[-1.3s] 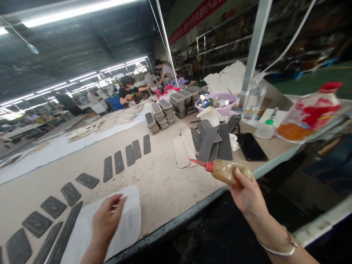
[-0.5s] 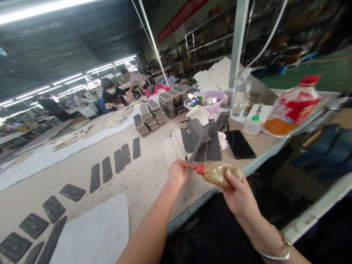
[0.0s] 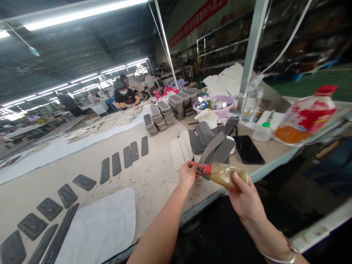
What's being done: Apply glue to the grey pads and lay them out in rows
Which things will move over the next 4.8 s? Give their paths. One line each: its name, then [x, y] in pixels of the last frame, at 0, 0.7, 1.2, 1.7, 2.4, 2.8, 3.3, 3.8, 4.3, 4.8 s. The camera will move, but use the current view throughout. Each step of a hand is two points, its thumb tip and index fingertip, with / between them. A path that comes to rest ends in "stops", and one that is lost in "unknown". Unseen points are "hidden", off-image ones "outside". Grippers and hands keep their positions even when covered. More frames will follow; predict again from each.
glue squeeze bottle with red nozzle: [225, 175] [188, 202] [171, 220] [170, 223] [199, 200] [206, 196] [170, 222] [172, 223] [175, 235] [206, 213]
long grey pad: [211, 149] [161, 202] [157, 214] [158, 208] [161, 208] [159, 209] [153, 213] [153, 214] [158, 213] [162, 209]
left hand: [197, 165]/[198, 168] [157, 226]/[158, 227] [157, 237]/[156, 236] [153, 235]/[159, 231] [153, 230]/[158, 230] [152, 233]/[158, 231] [152, 235]/[156, 236] [152, 234]/[156, 236] [153, 234]/[157, 235] [153, 232]/[157, 233]
right hand: [233, 174]/[235, 171] [192, 204]/[195, 192] [175, 222]/[176, 211] [176, 225]/[172, 216] [202, 203]/[203, 195] [206, 198]/[210, 190] [173, 224]/[173, 215] [175, 224]/[177, 214] [179, 234]/[178, 223] [207, 214]/[210, 205]

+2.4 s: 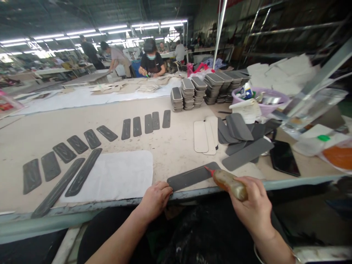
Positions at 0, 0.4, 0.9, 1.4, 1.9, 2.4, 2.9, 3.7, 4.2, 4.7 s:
glue squeeze bottle with red nozzle: [228, 183] [236, 182] [195, 191] [197, 192] [200, 202] [235, 196] [210, 203] [239, 189] [227, 191] [247, 180]
right hand: [231, 186]/[235, 179] [235, 184]/[243, 178] [197, 193]/[201, 186] [200, 194]/[204, 186] [203, 203]/[205, 194] [236, 197]/[243, 191] [217, 208]/[217, 198] [241, 191]/[248, 184] [233, 191]/[238, 185] [247, 180]/[255, 176]

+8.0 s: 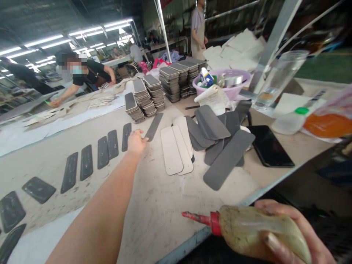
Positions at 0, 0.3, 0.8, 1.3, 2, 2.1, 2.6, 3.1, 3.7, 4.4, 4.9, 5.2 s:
glue squeeze bottle with red nozzle: [256, 230] [280, 231] [279, 235] [234, 262] outside outside outside [224, 228] outside outside outside [204, 251]
long grey pad: [229, 159] [229, 159] [226, 161] [176, 227] [167, 226] [166, 225] [168, 222] [165, 226] [162, 222] [163, 220] stops
left hand: [145, 137]/[142, 132] [192, 162]/[190, 158] [210, 189]/[209, 189] outside/[147, 262] outside outside outside outside outside outside stops
right hand: [267, 234]/[267, 215] [295, 234]/[290, 211] [305, 242]/[299, 218] unknown

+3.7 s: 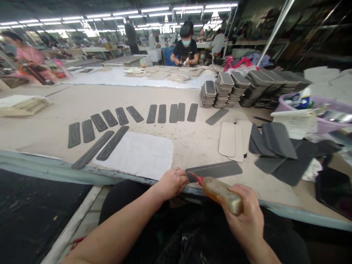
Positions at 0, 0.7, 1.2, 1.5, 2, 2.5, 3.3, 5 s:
glue squeeze bottle with red nozzle: [220, 194] [253, 201] [229, 198] [254, 192] [260, 193] [276, 190] [282, 196] hidden
long grey pad: [214, 171] [213, 171] [212, 170] [213, 170] [211, 171] [210, 171] [208, 171] [127, 142]
left hand: [189, 181]/[188, 184] [189, 181]/[188, 184] [189, 180]/[187, 184] [189, 180]/[188, 183] [189, 180]/[188, 183] [190, 179]/[189, 183] [189, 178]/[188, 183] [116, 158]/[115, 159]
right hand: [222, 197]/[230, 190] [253, 202]/[265, 199] [234, 201]/[242, 195] [252, 193]/[264, 190] [263, 193]/[276, 191] [277, 190]/[290, 189] [282, 194]/[296, 194] unknown

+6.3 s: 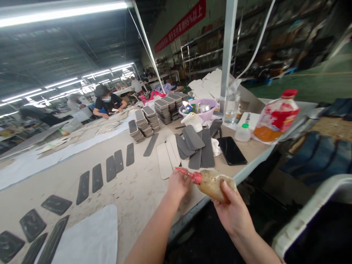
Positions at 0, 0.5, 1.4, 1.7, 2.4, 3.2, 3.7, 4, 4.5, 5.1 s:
glue squeeze bottle with red nozzle: [215, 185] [212, 186] [167, 229] [160, 235] [179, 209] [161, 233] [188, 197] [194, 191] [193, 206] [165, 245]
long grey pad: [195, 160] [194, 159] [165, 205] stops
left hand: [188, 176]/[189, 174] [187, 171]/[188, 173] [137, 249]/[141, 248] [138, 247]/[142, 245] [141, 244]/[145, 247] [141, 245]/[144, 248] [142, 244]/[145, 246] [142, 244]/[145, 245] [142, 244]/[144, 248] [141, 244]/[143, 248]
right hand: [222, 182]/[221, 177] [220, 183]/[220, 178] [170, 232]/[173, 217] [163, 238]/[164, 225] [182, 210]/[182, 203] [165, 232]/[165, 223] [187, 196]/[192, 189] [194, 191]/[199, 184] [192, 206]/[198, 198] [169, 243]/[170, 231]

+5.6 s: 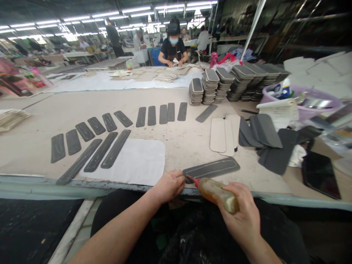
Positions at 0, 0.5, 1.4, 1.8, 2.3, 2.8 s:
glue squeeze bottle with red nozzle: [216, 194] [226, 195] [266, 188] [261, 191] [253, 193] [259, 199]
right hand: [220, 196]/[226, 188] [229, 196]/[235, 190] [263, 189]/[276, 185] [268, 191]/[276, 188] [255, 192]/[264, 187] [265, 201]/[273, 192]

